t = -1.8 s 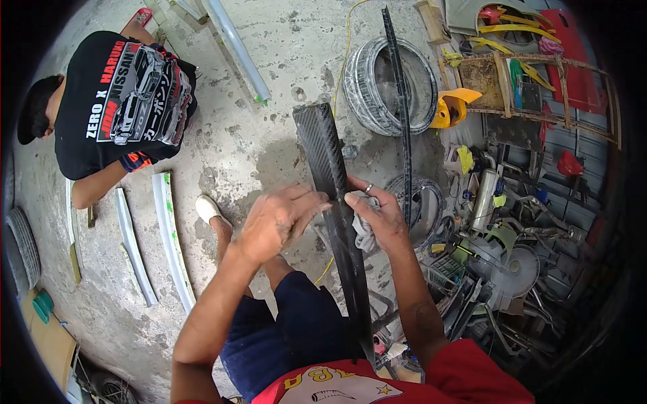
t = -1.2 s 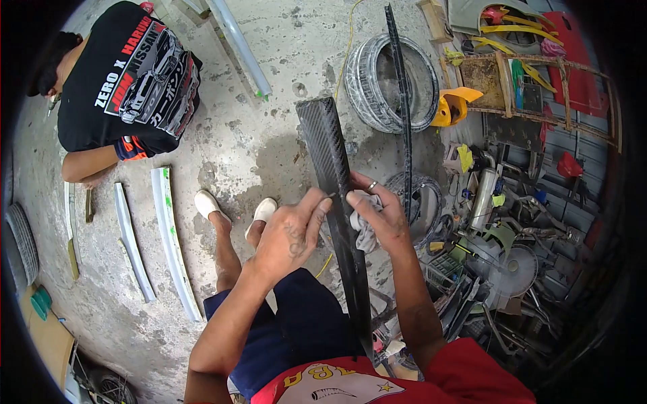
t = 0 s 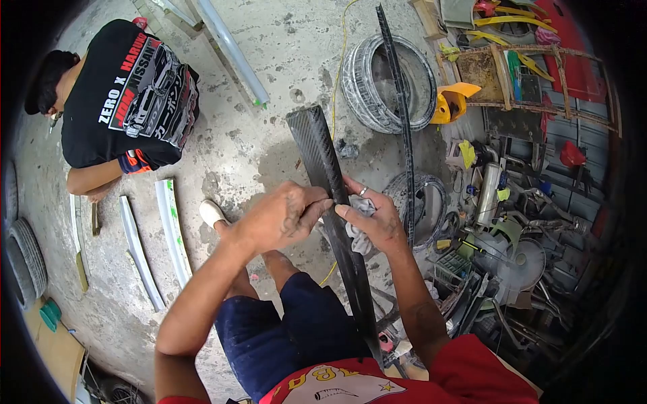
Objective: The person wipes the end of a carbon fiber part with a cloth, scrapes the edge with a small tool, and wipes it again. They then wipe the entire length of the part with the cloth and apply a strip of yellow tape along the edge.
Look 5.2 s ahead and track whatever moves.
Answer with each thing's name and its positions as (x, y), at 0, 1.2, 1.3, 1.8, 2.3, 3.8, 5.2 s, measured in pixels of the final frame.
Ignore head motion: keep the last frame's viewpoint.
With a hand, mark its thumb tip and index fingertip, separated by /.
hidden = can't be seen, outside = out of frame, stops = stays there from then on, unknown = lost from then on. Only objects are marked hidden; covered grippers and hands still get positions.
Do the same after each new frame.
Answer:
white-grey cloth: (359, 226) (340, 233) (342, 225) (346, 226) (345, 233) (337, 212) (345, 207)
small scraper blade: (329, 203) (303, 213) (303, 205) (304, 192) (303, 203) (316, 178) (319, 170)
left hand: (323, 205)/(315, 211) (331, 218)/(324, 213) (328, 208)/(322, 207) (329, 193)/(323, 200) (330, 210)/(322, 219) (311, 176)/(309, 187) (315, 174)/(316, 186)
right hand: (339, 210)/(341, 177) (341, 225)/(347, 210) (341, 216)/(348, 197) (340, 203)/(343, 182) (339, 211)/(343, 181) (328, 180)/(329, 151) (332, 175)/(329, 150)

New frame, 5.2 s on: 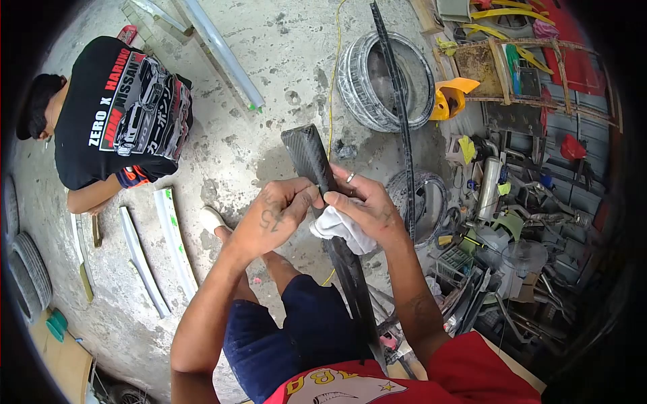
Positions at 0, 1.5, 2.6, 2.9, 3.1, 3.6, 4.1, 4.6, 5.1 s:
white-grey cloth: (342, 227) (398, 252) (378, 364) (377, 373) (385, 367) (381, 369) (377, 376) (382, 388) (371, 394)
small scraper blade: (314, 192) hidden hidden hidden hidden (365, 368) (383, 362) (363, 389) hidden
left hand: (310, 198)/(312, 208) (248, 316)/(257, 315) (314, 394)/(302, 393) outside/(309, 403) (333, 403)/(322, 401) (370, 370)/(357, 368) (387, 365)/(377, 362) (367, 391)/(357, 389) outside
right hand: (328, 197)/(324, 167) (403, 220)/(404, 199) (371, 368)/(385, 361) (380, 376)/(386, 368) (376, 375)/(385, 368) (380, 373)/(382, 368) (382, 378)/(386, 374) (389, 389)/(391, 387) (368, 396)/(372, 392)

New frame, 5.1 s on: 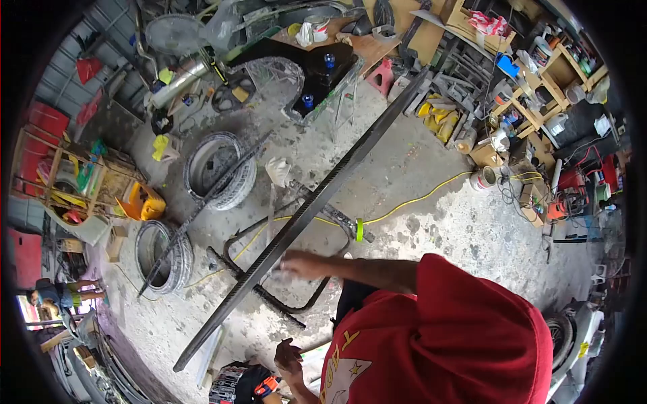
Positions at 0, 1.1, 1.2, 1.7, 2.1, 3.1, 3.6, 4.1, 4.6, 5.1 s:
white-grey cloth: (284, 272) (471, 180) (483, 167) (464, 83) (433, 65) (431, 75) (437, 77) (438, 71) (444, 74) (438, 76)
small scraper blade: hidden hidden (403, 253) (442, 126) hidden hidden hidden hidden hidden (429, 58)
left hand: (285, 344)/(293, 342) (404, 279)/(397, 275) (412, 252)/(406, 251) (446, 126)/(444, 134) (415, 76)/(406, 74) (418, 89)/(409, 87) (418, 89)/(410, 88) (417, 92)/(411, 90) (416, 80)/(411, 82) (428, 56)/(427, 58)
right hand: (288, 274)/(284, 267) (471, 165)/(465, 168) (483, 149)/(475, 157) (463, 75)/(461, 79) (430, 63)/(430, 64) (427, 71)/(426, 74) (432, 71)/(428, 75) (435, 67)/(429, 69) (440, 71)/(434, 70) (432, 70)/(428, 74)

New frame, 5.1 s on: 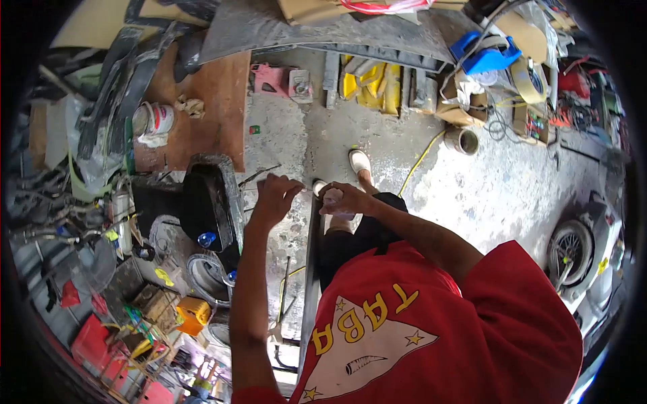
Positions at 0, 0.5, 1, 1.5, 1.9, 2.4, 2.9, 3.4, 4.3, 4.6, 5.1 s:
white-grey cloth: (337, 203) (337, 229) (332, 226) (332, 228) (334, 227) (334, 227) (335, 227) (356, 233) hidden hidden hidden
small scraper blade: (302, 188) (317, 187) (319, 193) (321, 197) (320, 196) (323, 197) (319, 195) hidden hidden (387, 279) hidden
left hand: (299, 190)/(299, 189) (313, 183)/(312, 182) (314, 190)/(316, 186) (317, 196)/(317, 192) (320, 193)/(318, 190) (321, 194)/(318, 187) (322, 195)/(314, 189) (317, 203)/(310, 203) (351, 246)/(347, 242) (393, 285)/(388, 280) (364, 346)/(362, 343)
right hand: (321, 213)/(320, 195) (314, 216)/(329, 198) (316, 226)/(316, 201) (318, 224)/(311, 210) (317, 220)/(320, 195) (318, 222)/(316, 200) (321, 222)/(314, 206) (339, 225)/(332, 212) (408, 53)/(407, 27) (405, 67)/(398, 35) (437, 186)/(435, 181)

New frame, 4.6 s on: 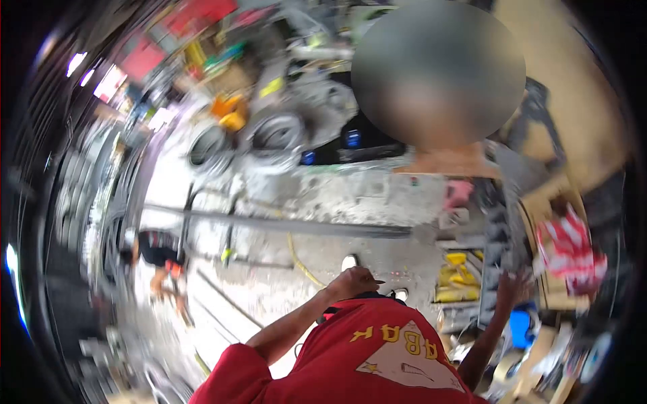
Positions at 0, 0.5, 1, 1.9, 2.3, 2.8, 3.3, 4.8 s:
roll of yellow tape: hidden (214, 255) (221, 253) (244, 293) (247, 273) (256, 258) (260, 247) (339, 282)
left hand: (376, 286)/(373, 284) (259, 276)/(259, 274) (225, 256)/(222, 251) (245, 295)/(246, 298) (264, 280)/(260, 272) (275, 259)/(282, 264) (267, 269)/(264, 260) (299, 267)/(296, 269)
right hand: (502, 276)/(520, 267) (412, 326)/(413, 325) (369, 364)/(376, 362) (290, 315)/(297, 305) (263, 286)/(267, 285) (276, 281)/(277, 276) (286, 276)/(284, 267) (342, 290)/(352, 288)

